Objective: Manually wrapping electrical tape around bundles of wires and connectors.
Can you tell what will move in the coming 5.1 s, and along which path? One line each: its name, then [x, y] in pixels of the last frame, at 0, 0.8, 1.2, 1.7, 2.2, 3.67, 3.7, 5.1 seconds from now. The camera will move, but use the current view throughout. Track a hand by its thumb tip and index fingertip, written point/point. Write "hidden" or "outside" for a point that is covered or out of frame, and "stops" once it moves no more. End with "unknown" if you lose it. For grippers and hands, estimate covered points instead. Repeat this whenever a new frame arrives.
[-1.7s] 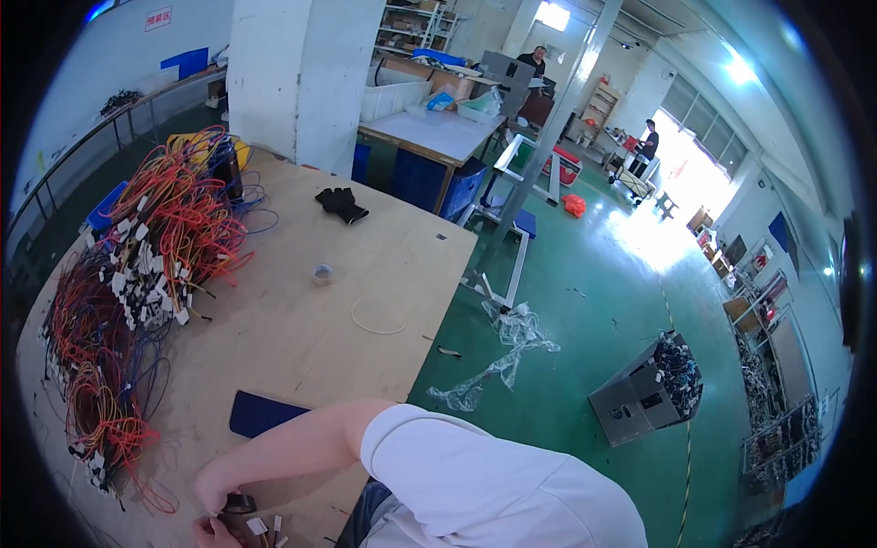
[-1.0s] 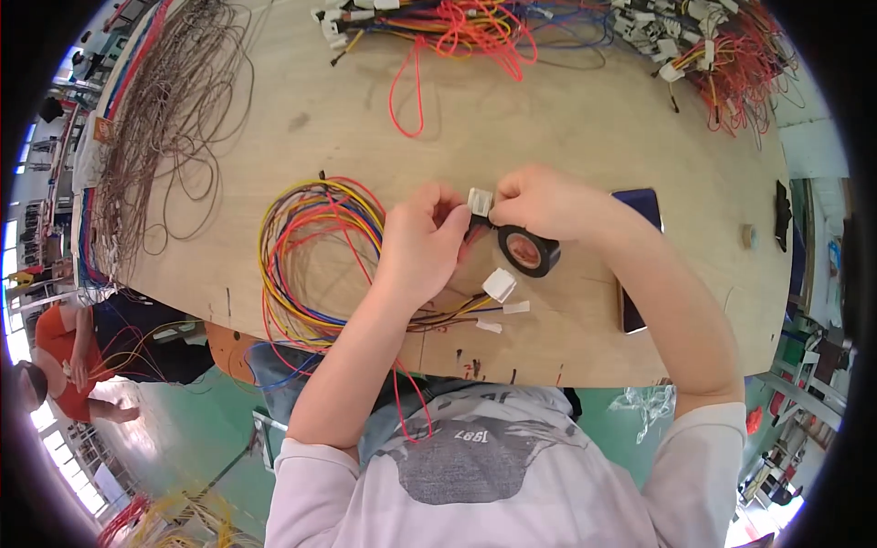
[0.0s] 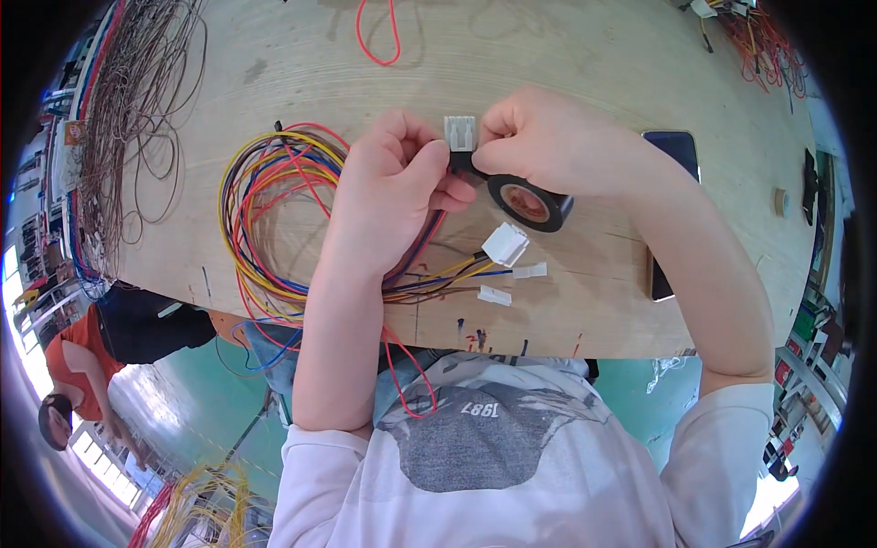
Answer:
black electrical tape roll: [529, 203] [535, 210] [538, 202] [536, 201] [536, 200] [539, 180] [539, 179] [545, 230]
coiled multicolored wire harness with white connectors: [304, 226] [302, 228] [299, 229] [300, 229] [300, 232] [300, 228] [299, 229] [279, 260]
left hand: [444, 144]/[443, 147] [448, 166]/[451, 174] [448, 151]/[451, 159] [456, 153]/[450, 159] [452, 153]/[448, 157] [448, 136]/[447, 144] [449, 136]/[449, 146] [486, 225]/[469, 192]
right hand: [498, 161]/[502, 174] [494, 173]/[502, 183] [495, 164]/[511, 177] [499, 162]/[516, 175] [499, 164]/[510, 174] [503, 142]/[523, 151] [503, 142]/[522, 151] [491, 225]/[495, 216]

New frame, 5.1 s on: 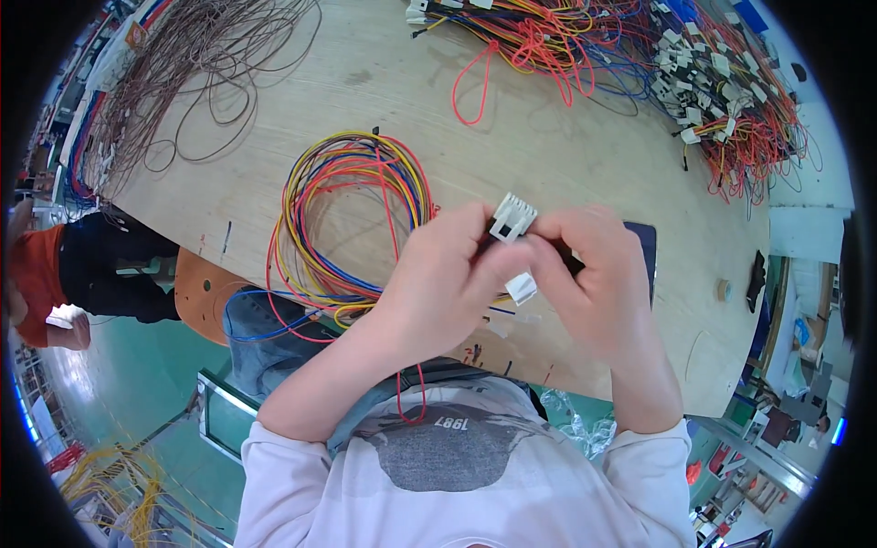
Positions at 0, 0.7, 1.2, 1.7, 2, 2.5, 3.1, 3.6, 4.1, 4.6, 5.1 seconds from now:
black electrical tape roll: [565, 256] [522, 241] [491, 230] [450, 221] [472, 295] [447, 366] [449, 394] [443, 405] [467, 388] [489, 371] [510, 367]
coiled multicolored wire harness with white connectors: [354, 230] [345, 234] [338, 232] [323, 224] [341, 223] [348, 225] [352, 230] [344, 237] stops
left hand: [529, 247]/[512, 228] [538, 307]/[521, 261] [502, 307]/[499, 198] [485, 274]/[490, 239] [492, 406]/[489, 257] [481, 440]/[464, 296] [492, 430]/[471, 331] [454, 374]/[459, 353] [484, 370]/[475, 337] [475, 352]/[496, 324] [515, 350]/[502, 314]
right hand: [531, 247]/[535, 243] [529, 266]/[525, 244] [520, 296]/[531, 260] [513, 353]/[532, 318] [515, 331]/[522, 297] [491, 330]/[503, 307] [492, 322]/[496, 302] [485, 300]/[488, 298] [484, 270]/[483, 276] [501, 252]/[501, 262] [495, 250]/[494, 260]

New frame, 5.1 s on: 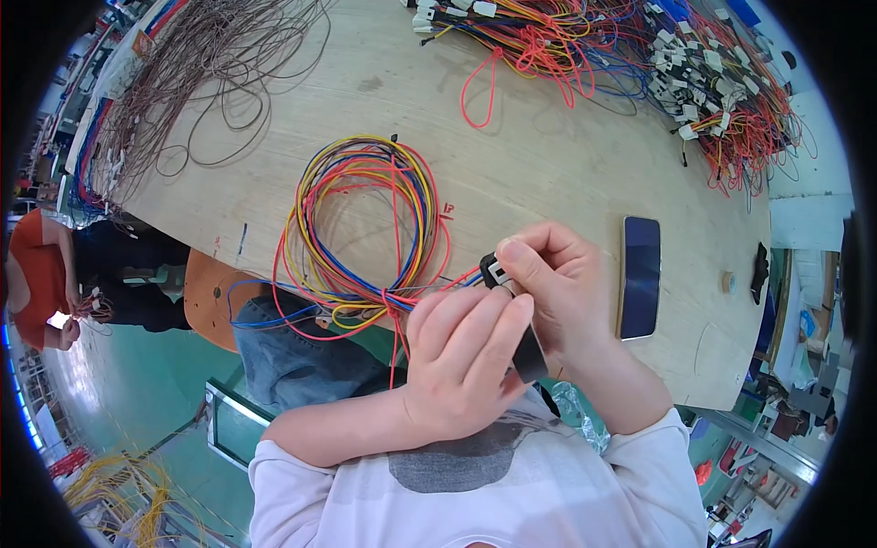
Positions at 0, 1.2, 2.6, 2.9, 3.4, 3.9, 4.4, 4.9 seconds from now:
black electrical tape roll: [528, 356] [469, 236] [502, 259] [499, 263] [487, 252] [449, 307] [484, 278] [429, 253]
coiled multicolored wire harness with white connectors: [362, 230] [357, 243] [359, 247] [360, 245] [357, 250] [367, 256] [355, 257] [363, 265]
left hand: [532, 341]/[520, 302] [490, 267]/[491, 230] [507, 305]/[489, 287] [508, 310]/[496, 283] [501, 313]/[481, 236] [471, 359]/[467, 247] [507, 326]/[488, 290] [431, 249]/[473, 238]
right hand: [509, 243]/[508, 253] [516, 283]/[513, 270] [522, 260]/[525, 264] [524, 263]/[523, 259] [503, 288]/[511, 269] [531, 279]/[543, 267] [508, 292]/[507, 275] [518, 283]/[519, 260]

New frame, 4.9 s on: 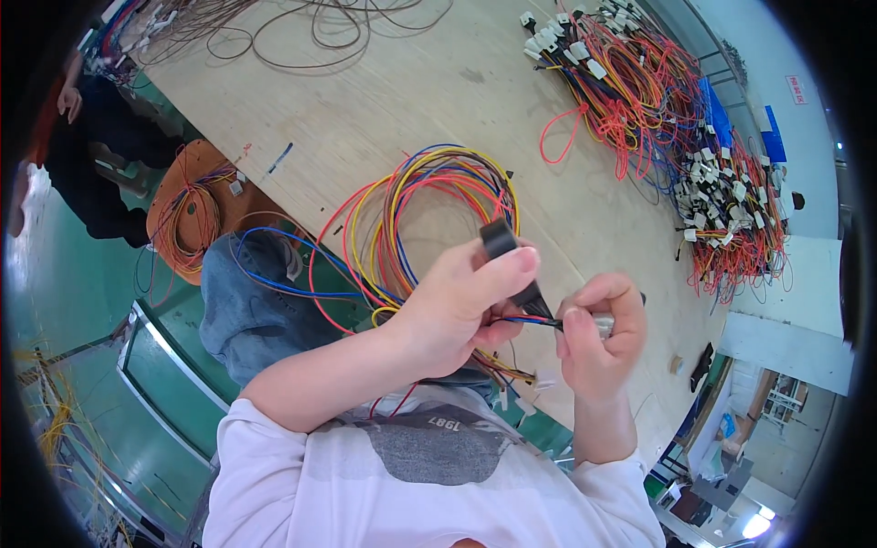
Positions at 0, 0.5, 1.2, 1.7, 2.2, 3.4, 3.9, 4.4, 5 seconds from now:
black electrical tape roll: [504, 255] [538, 323] [536, 298] [522, 355] [498, 255] [519, 360] [479, 268] [501, 361] [515, 263]
left hand: [529, 253]/[535, 256] [540, 358]/[540, 333] [556, 340]/[551, 271] [544, 396]/[556, 321] [534, 277]/[529, 268] [531, 367]/[530, 325] [521, 319]/[514, 252] [527, 342]/[514, 337] [537, 316]/[539, 243]
right hand: [568, 308]/[579, 290] [608, 291]/[587, 282] [554, 322]/[580, 305] [588, 307]/[608, 297] [584, 312]/[607, 304] [630, 306]/[654, 303] [637, 294]/[652, 289] [639, 318]/[661, 273] [553, 323]/[555, 313]

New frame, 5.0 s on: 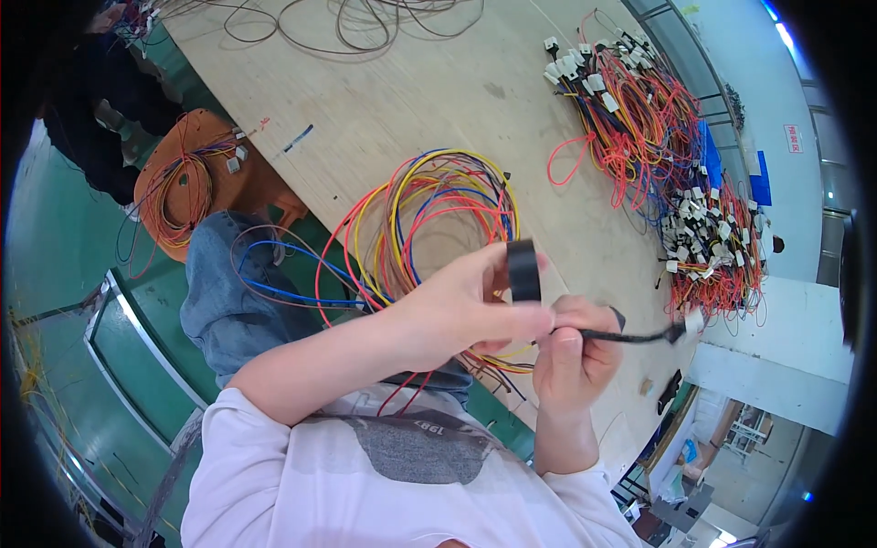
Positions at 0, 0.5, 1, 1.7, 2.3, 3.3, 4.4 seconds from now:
black electrical tape roll: [523, 274] [531, 309] [504, 323] [493, 294] [524, 288] [515, 288] [518, 322]
left hand: [544, 325]/[544, 258] [534, 354]/[543, 282] [532, 379]/[544, 278] [524, 357]/[530, 281] [537, 344]/[540, 250] [512, 317]/[506, 266] [503, 305]/[504, 302]
right hand: [556, 333]/[557, 324] [579, 332]/[582, 329] [630, 294]/[620, 310] [649, 304]/[634, 320] [638, 315]/[631, 319] [529, 307]/[529, 302] [503, 327]/[513, 291]

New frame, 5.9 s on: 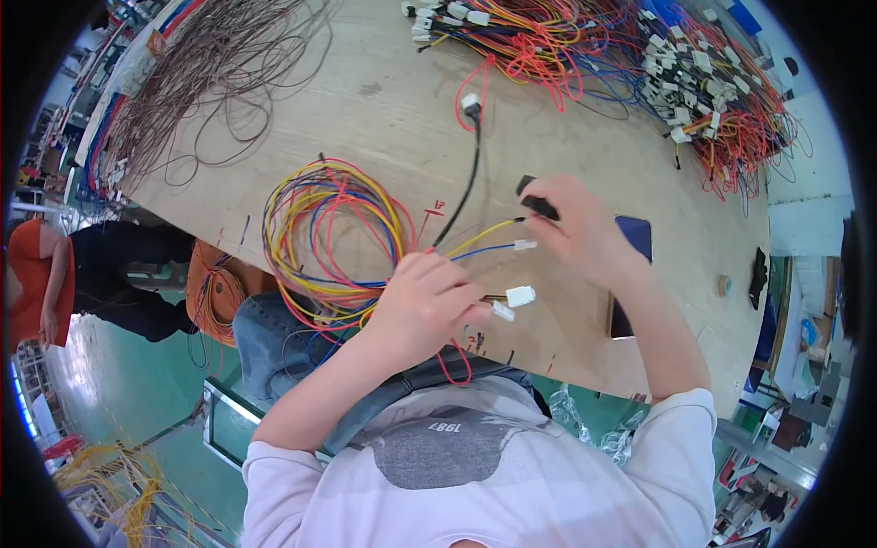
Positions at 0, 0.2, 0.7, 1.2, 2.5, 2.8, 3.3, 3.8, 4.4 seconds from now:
black electrical tape roll: [537, 200] [513, 228] [353, 295] [354, 301] [391, 301] [385, 305] [383, 304] [372, 305] [425, 369]
coiled multicolored wire harness with white connectors: [340, 247] [337, 246] [314, 248] [316, 246] [324, 249] [326, 247] [328, 246] [329, 244] [341, 251]
left hand: [478, 313]/[479, 294] [471, 300]/[445, 255] [355, 322]/[349, 308] [347, 340]/[352, 330] [341, 347]/[352, 297] [338, 346]/[348, 299] [341, 350]/[352, 303] [361, 336]/[350, 325] [382, 346]/[383, 345]
right hand: [536, 226]/[531, 204] [516, 261]/[505, 234] [363, 327]/[343, 309] [371, 334]/[345, 325] [395, 327]/[376, 309] [391, 328]/[374, 315] [395, 324]/[368, 312] [392, 326]/[361, 315] [422, 352]/[406, 351]

